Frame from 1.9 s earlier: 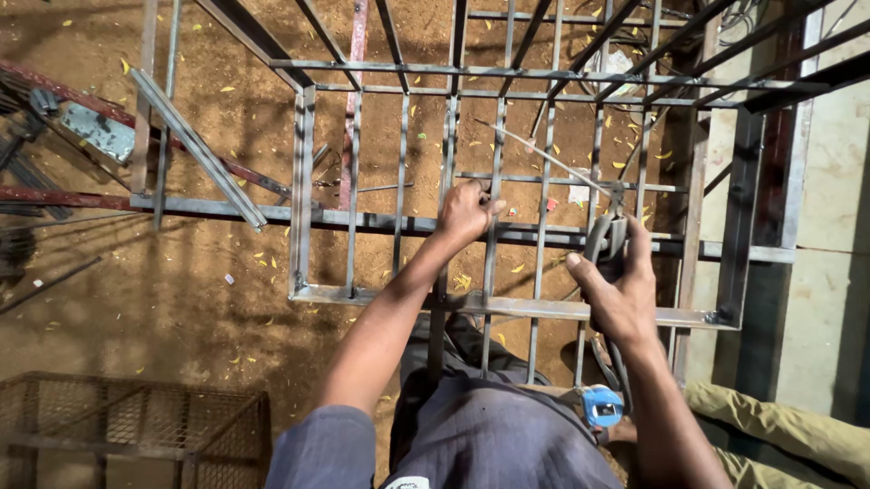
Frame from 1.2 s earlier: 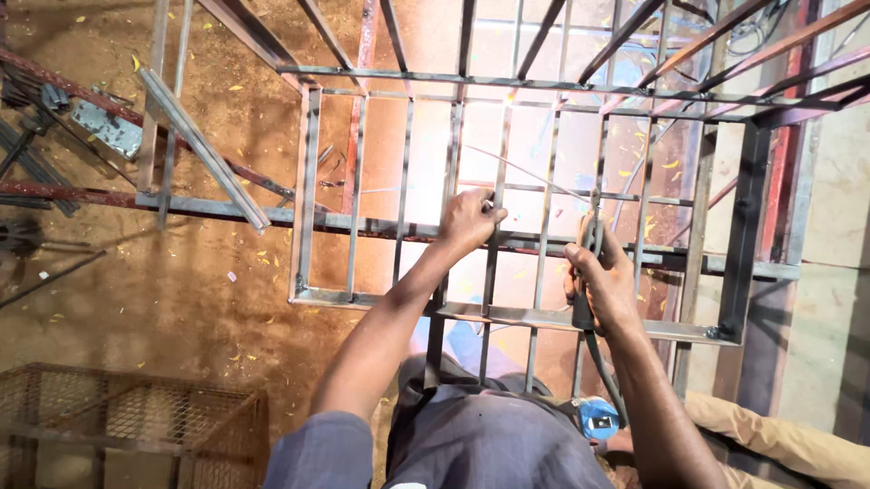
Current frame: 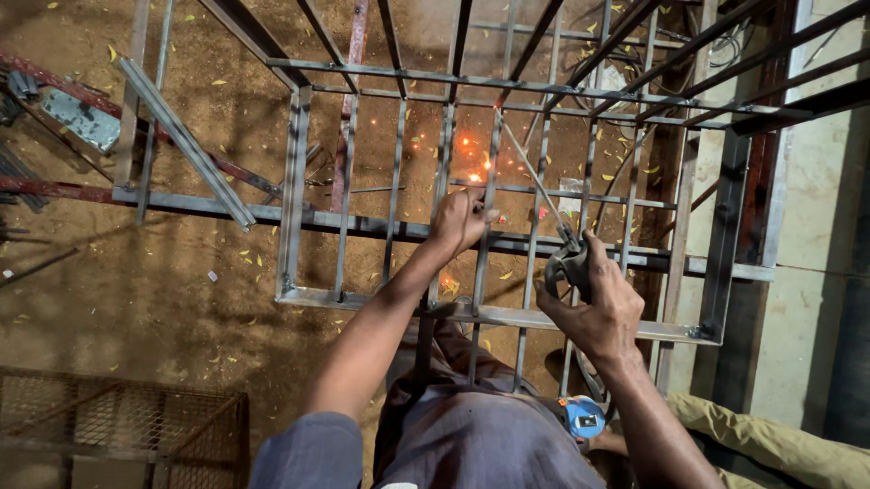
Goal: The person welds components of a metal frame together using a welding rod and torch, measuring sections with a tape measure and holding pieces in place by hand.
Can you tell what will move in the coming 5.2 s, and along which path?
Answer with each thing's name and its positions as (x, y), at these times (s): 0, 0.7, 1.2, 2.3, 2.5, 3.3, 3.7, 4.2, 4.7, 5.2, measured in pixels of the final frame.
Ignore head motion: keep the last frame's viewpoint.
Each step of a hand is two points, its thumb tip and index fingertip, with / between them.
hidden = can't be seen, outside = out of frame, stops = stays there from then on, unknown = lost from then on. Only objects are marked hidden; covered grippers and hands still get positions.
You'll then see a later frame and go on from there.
black electrode holder with welding rod: (571, 265) (567, 259) (557, 263) (568, 259) (565, 259) (604, 289) (720, 381) (698, 445) (655, 418) (667, 415)
left hand: (496, 214)/(487, 201) (493, 206)/(490, 202) (499, 207)/(485, 193) (492, 225)/(470, 217) (496, 209)/(489, 202) (496, 207)/(482, 191) (495, 204)/(483, 192) (493, 210)/(487, 196) (489, 200)/(484, 195) (506, 206)/(501, 195)
right hand: (544, 283)/(594, 231) (541, 275)/(583, 226) (534, 276)/(572, 228) (541, 278)/(583, 225) (537, 277)/(580, 225) (572, 307)/(623, 254) (660, 373)/(738, 344) (666, 423)/(719, 450) (637, 390)/(650, 420) (649, 382)/(687, 427)

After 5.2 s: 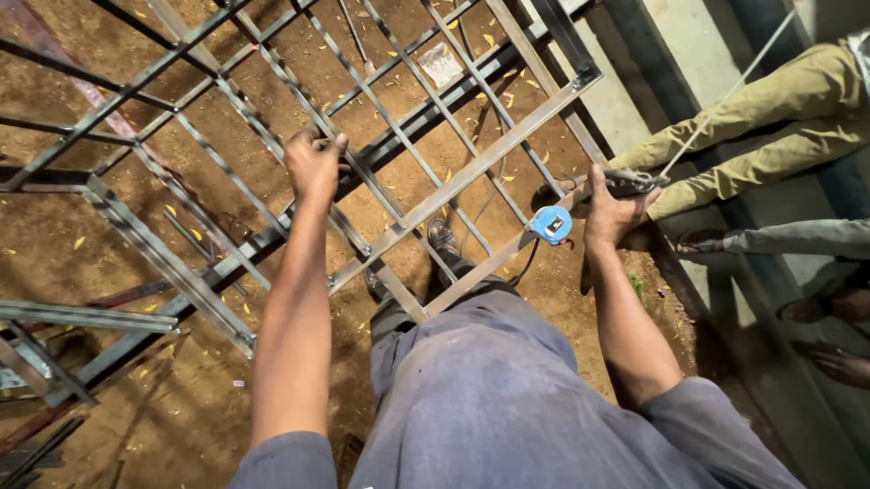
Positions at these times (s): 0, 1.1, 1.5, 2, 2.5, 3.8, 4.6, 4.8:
black electrode holder with welding rod: (627, 183) (623, 187) (613, 192) (595, 215) stops
blue tape measure: (551, 224) (551, 224) (551, 224) (524, 222) (488, 219) (461, 153) (448, 151) (448, 151)
left hand: (343, 137)/(333, 131) (345, 134)/(332, 129) (340, 137)/(322, 128) (333, 149)/(305, 132) (370, 189)/(374, 199) (333, 176)/(314, 164) stops
right hand: (594, 170)/(655, 178) (593, 194)/(622, 186) (596, 189)/(636, 183) (501, 248)/(508, 214) (477, 228)/(463, 192) (461, 171)/(449, 157) (460, 162)/(444, 159) (460, 160)/(445, 159)

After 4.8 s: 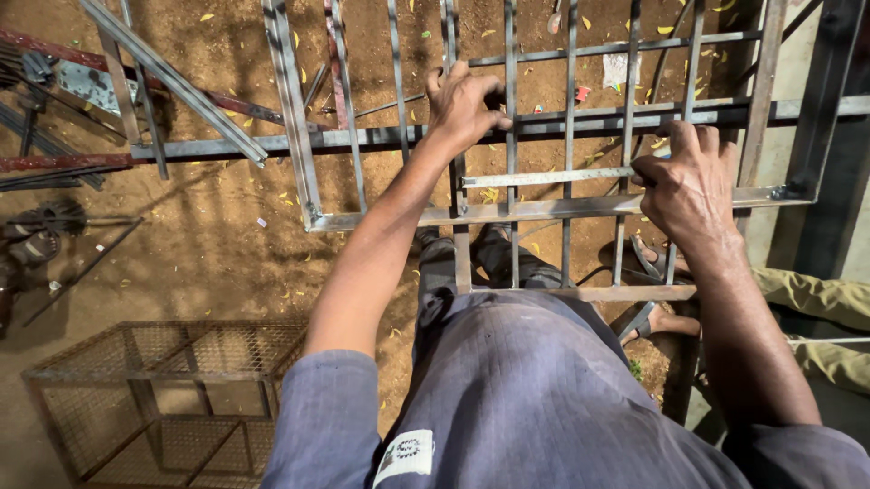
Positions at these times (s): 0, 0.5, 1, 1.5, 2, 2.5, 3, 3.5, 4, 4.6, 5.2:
black electrode holder with welding rod: (752, 321) (752, 321) (752, 321) (752, 321) (752, 321) (752, 321) (717, 315) (719, 308) (661, 388) (633, 383) (609, 389)
blue tape measure: (652, 170) (654, 166) (658, 168) (643, 200) (504, 311) (504, 358) stops
left hand: (514, 123)/(502, 99) (513, 124)/(496, 101) (512, 121)/(498, 97) (504, 116)/(489, 92) (512, 114)/(493, 79) (508, 114)/(499, 87) (507, 124)/(491, 97) (503, 123)/(488, 96) (494, 116)/(476, 99) (496, 120)/(480, 102) (494, 124)/(479, 95)
right hand: (652, 185)/(638, 174) (648, 180)/(640, 174) (649, 181)/(637, 173) (636, 202)/(624, 176) (488, 311)/(485, 285) (534, 294)/(552, 281) (693, 274)/(689, 304) (708, 272)/(728, 323) (611, 390)/(687, 357) (587, 390)/(655, 346) (570, 398)/(629, 348)

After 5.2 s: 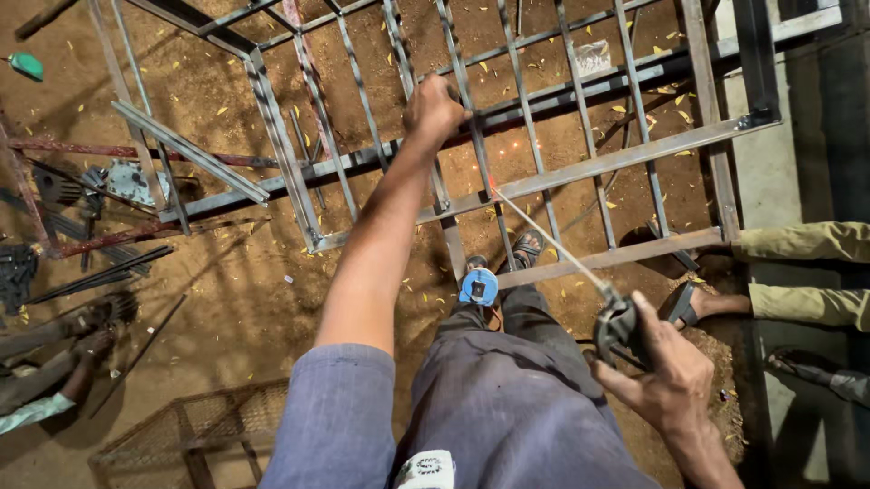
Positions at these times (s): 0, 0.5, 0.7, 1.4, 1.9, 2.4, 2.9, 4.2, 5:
black electrode holder with welding rod: (620, 327) (630, 314) (625, 314) (615, 321) (603, 322) (606, 326) (586, 332) (601, 324) (607, 322)
right hand: (595, 358)/(641, 289) (596, 347)/(654, 286) (592, 349)/(648, 287) (589, 347)/(643, 290) (579, 349)/(626, 288) (584, 355)/(631, 295) (574, 357)/(612, 298) (574, 355)/(628, 299) (585, 349)/(634, 290)

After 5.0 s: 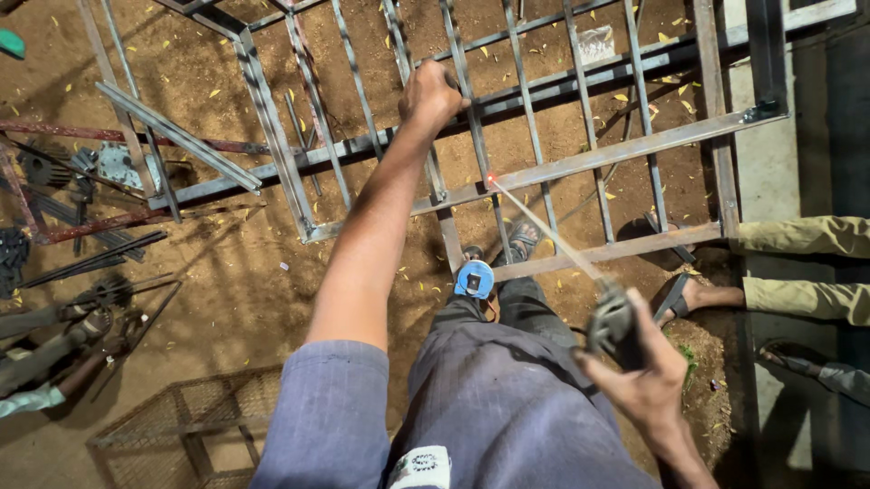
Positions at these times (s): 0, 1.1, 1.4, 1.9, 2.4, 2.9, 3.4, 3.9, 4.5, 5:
black electrode holder with welding rod: (613, 325) (606, 323) (603, 323) (603, 334) (588, 314) (590, 301) (661, 278) (789, 282) (787, 267) (780, 239)
left hand: (465, 99)/(451, 93) (463, 101)/(452, 91) (462, 98)/(447, 86) (426, 47)/(423, 37) (441, 83)/(433, 75) (442, 98)/(433, 86) (440, 97)/(435, 89) (439, 101)/(428, 90) (437, 100)/(428, 89) (426, 127)/(417, 114)
right hand: (586, 349)/(639, 290) (569, 348)/(631, 292) (567, 349)/(626, 293) (568, 357)/(615, 298) (557, 341)/(607, 280) (556, 331)/(601, 268) (614, 303)/(666, 255) (737, 269)/(805, 261) (743, 248)/(816, 252) (751, 235)/(809, 230)

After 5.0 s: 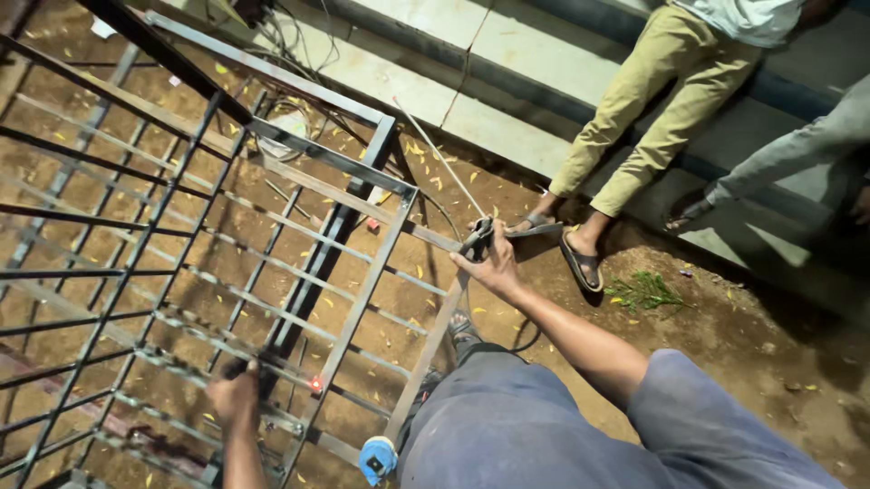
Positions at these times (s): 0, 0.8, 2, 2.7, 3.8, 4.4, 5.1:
black electrode holder with welding rod: (478, 239) (484, 213) (437, 89) (444, 119) stops
blue tape measure: (378, 459) (378, 459) (378, 459) (378, 459) (432, 442) (456, 399) (461, 367)
short grey metal bar: hidden hidden hidden hidden outside outside (299, 420)
left hand: (255, 359)/(247, 356) (309, 316)/(301, 322) (335, 319)/(321, 325) (337, 325)/(325, 336) outside outside (300, 414)/(299, 402)
right hand: (457, 254)/(483, 223) (479, 230)/(502, 207) (437, 125)/(456, 93) (466, 138)/(472, 102) (425, 473)/(410, 434) (447, 430)/(439, 395) (447, 397)/(447, 371)

